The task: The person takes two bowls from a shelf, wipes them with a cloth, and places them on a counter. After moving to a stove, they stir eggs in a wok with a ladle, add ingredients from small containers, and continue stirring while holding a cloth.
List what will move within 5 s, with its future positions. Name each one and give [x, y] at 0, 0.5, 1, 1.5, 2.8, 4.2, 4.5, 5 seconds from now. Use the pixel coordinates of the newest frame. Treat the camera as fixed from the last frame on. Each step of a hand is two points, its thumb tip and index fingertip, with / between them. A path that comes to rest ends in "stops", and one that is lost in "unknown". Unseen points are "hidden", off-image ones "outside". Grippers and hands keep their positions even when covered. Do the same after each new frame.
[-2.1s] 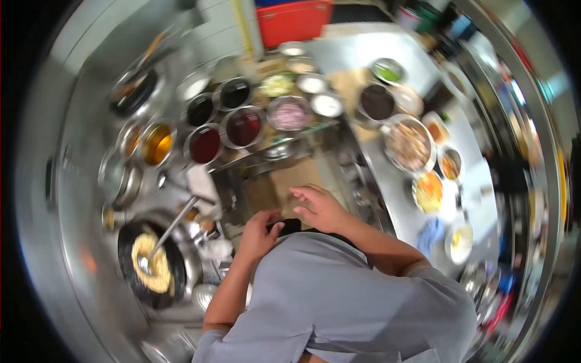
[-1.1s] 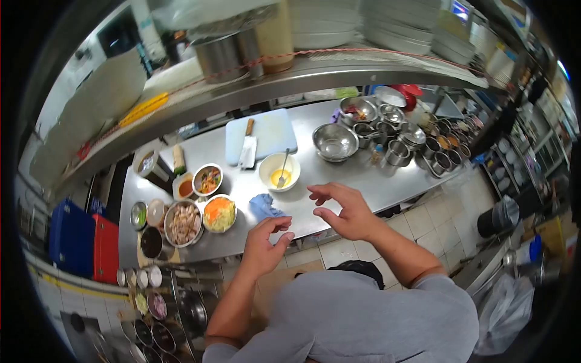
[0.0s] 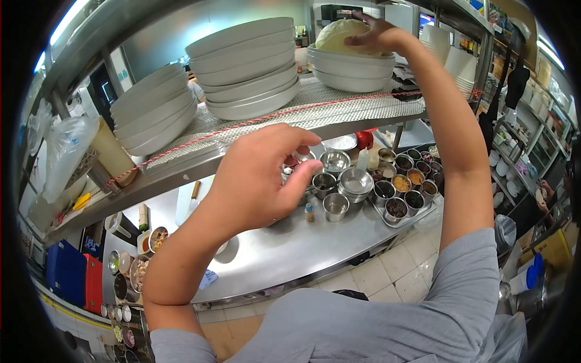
white shallow bowl: [145, 83] [145, 83] [150, 81] [147, 57] [220, 277] [231, 275] stops
white shallow bowl: hidden hidden hidden [146, 99] [260, 263] [266, 257] stops
egg mixing bowl with fork: [211, 237] [211, 237] [211, 237] [211, 237] [211, 237] [216, 201] [214, 191] [214, 191]
blue cloth: [208, 279] [208, 279] [208, 279] [208, 279] [208, 279] [208, 279] [208, 279] [199, 261]
left hand: [314, 166]/[315, 143] [346, 82]/[339, 69] [129, 90]/[125, 90] [130, 63]/[124, 50] [224, 292]/[223, 288] [210, 212]/[213, 214] [215, 237]/[214, 238] [197, 264]/[191, 264]
right hand: [346, 41]/[358, 10] [347, 53]/[339, 17] [273, 76]/[251, 44] [170, 91]/[156, 76] [274, 264]/[277, 240] [303, 271]/[301, 263] [301, 269]/[301, 259] [289, 263]/[292, 260]

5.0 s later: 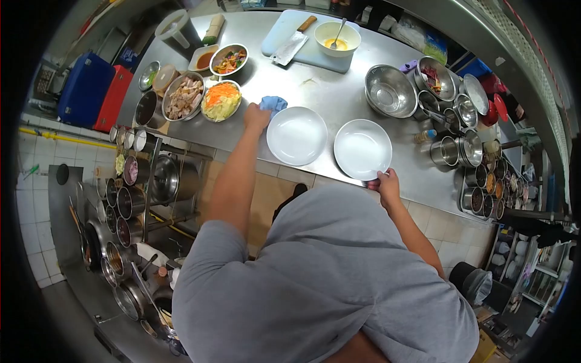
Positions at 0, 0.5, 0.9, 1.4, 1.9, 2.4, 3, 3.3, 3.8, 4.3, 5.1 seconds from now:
white shallow bowl: [297, 136] [296, 135] [275, 119] [276, 112] [276, 112] [276, 112] [276, 112] [276, 112] [276, 112] hidden hidden
white shallow bowl: [363, 149] [364, 152] [360, 153] [345, 140] [345, 140] [345, 140] [345, 140] [345, 140] hidden hidden hidden
blue cloth: [272, 105] [277, 78] [277, 78] [277, 78] [277, 78] [277, 78] [277, 78] [277, 78] [277, 78] hidden hidden
long steel ladle: [148, 292] [148, 292] [148, 292] [148, 292] [148, 292] [148, 292] [148, 292] [148, 292] [148, 292] [148, 292] [167, 312]
left hand: [269, 109]/[259, 104] [275, 128]/[268, 123] [258, 128]/[257, 130] [340, 177]/[340, 179] [452, 245]/[448, 246] [474, 263]/[475, 263] [420, 333]/[417, 334] [358, 332]/[352, 333] [271, 328]/[265, 328] [174, 315]/[169, 313] [156, 303]/[157, 306]
right hand: [379, 171]/[380, 168] [377, 175]/[379, 173] [372, 180]/[374, 177] [402, 207]/[404, 199] [447, 278]/[449, 276] [462, 287]/[463, 287] [384, 321]/[378, 323] [328, 298]/[322, 299] [246, 312]/[237, 316] [152, 298]/[143, 302] [146, 288]/[147, 299]

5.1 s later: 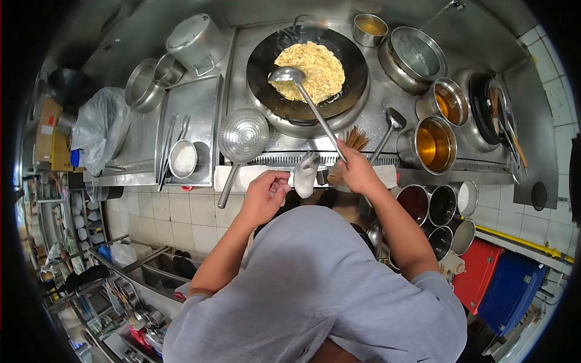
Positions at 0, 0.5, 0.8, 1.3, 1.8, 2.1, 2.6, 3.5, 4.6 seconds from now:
long steel ladle: [314, 111] [322, 93] [320, 143] [339, 160] [326, 137] [338, 145] [338, 124] [328, 120] [331, 114]
left hand: [286, 188]/[287, 177] [308, 134]/[305, 123] [310, 133]/[305, 135] [312, 138]/[307, 141] [303, 141]/[300, 144] [302, 127]/[299, 130] stops
right hand: [343, 163]/[341, 138] [346, 145]/[345, 122] [352, 192]/[347, 162] [374, 217]/[371, 185] [354, 205]/[355, 175] [376, 220]/[372, 188] [370, 196]/[368, 167] [361, 177]/[358, 152] [360, 175]/[358, 151]

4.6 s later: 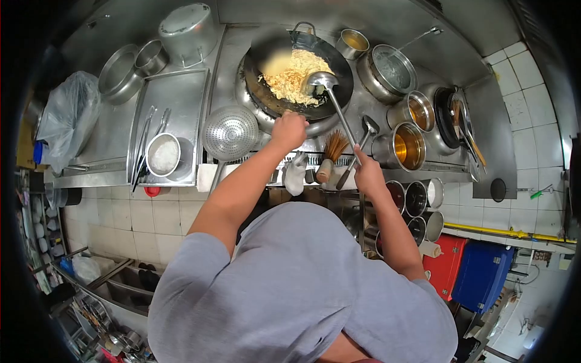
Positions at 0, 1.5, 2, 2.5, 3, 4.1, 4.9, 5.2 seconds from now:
white shallow bowl: hidden hidden [186, 349] [186, 349] [186, 349] [83, 223] [65, 76] [70, 65]
long steel ladle: [340, 113] [321, 114] [328, 113] [338, 122] stops
left hand: [307, 124]/[302, 126] [306, 124]/[301, 125] [305, 135]/[299, 116] [236, 267]/[233, 262] [227, 346]/[226, 335] [81, 243]/[89, 235] [69, 75]/[78, 74] [77, 61]/[86, 61]
right hand: [358, 169]/[356, 148] [358, 164]/[354, 144] [362, 156]/[358, 136] [284, 205]/[268, 179] [211, 324]/[195, 324] [85, 202]/[89, 202] [98, 30]/[103, 15] [96, 50]/[100, 47]

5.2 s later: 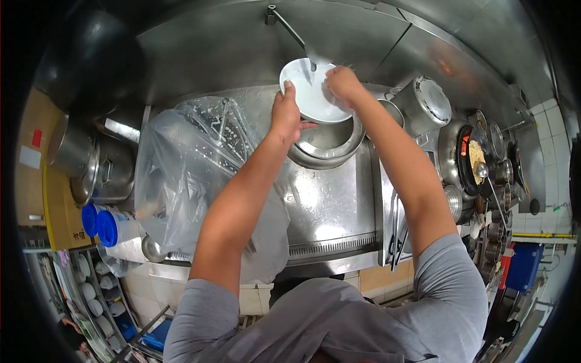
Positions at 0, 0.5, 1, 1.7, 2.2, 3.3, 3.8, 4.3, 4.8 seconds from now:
white shallow bowl: [429, 353] [429, 353] [429, 353] [429, 353] [429, 353] [372, 151] [298, 92] [387, 107] [430, 261]
white shallow bowl: [313, 91] [280, 100] [364, 162] [413, 332] outside stops
steel swivel faucet: [291, 31] [291, 31] [291, 31] [291, 31] [291, 31] [308, 22] [298, 34] [314, 35] [331, 23]
left hand: [288, 81]/[301, 89] [264, 103]/[259, 82] [297, 153]/[313, 114] [423, 352]/[447, 335] [417, 333]/[426, 318] [326, 38]/[335, 23] [291, 49]/[308, 42] [334, 46]/[333, 47] [384, 55]/[381, 49]
right hand: [321, 77]/[320, 73] [296, 104]/[285, 94] [348, 181]/[367, 160] [405, 337]/[406, 335] [418, 353]/[410, 346] [382, 167]/[378, 163] [311, 110]/[307, 112] [400, 139]/[414, 120] [429, 280]/[453, 273]

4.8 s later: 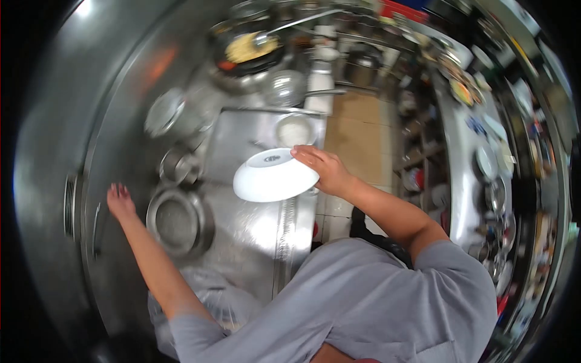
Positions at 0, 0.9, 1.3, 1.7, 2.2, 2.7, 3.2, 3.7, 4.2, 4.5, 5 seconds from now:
white shallow bowl: [275, 175] [472, 132] [461, 128] [458, 129] [458, 129] [458, 129] hidden hidden hidden hidden hidden
white shallow bowl: [486, 163] [486, 163] [486, 163] [484, 167] [470, 179] hidden hidden hidden hidden hidden hidden
long steel ladle: [292, 25] [292, 25] [292, 25] [292, 25] [292, 25] [292, 25] [289, 29] [264, 39] [302, 20] [313, 22] [292, 26]
black wok with eggs: [249, 47] [249, 47] [249, 47] [249, 47] [249, 47] [249, 47] [249, 47] [247, 49] [264, 50] [263, 49] [255, 53]
left hand: [114, 186]/[113, 182] [431, 143]/[438, 118] [417, 124]/[420, 107] [431, 113]/[437, 109] [428, 95]/[430, 93] [374, 53]/[370, 51] [338, 40]/[333, 42] [301, 24]/[293, 24] [304, 17]/[305, 22] [305, 17]/[306, 21] [306, 25]/[306, 30]
right hand: [306, 173]/[291, 150] [480, 145]/[488, 132] [467, 137]/[470, 126] [474, 166]/[477, 166] [475, 186]/[475, 185] [453, 82]/[456, 81] [321, 16]/[309, 8] [299, 22]/[287, 22] outside [344, 1]/[332, 1] [328, 11]/[316, 8]

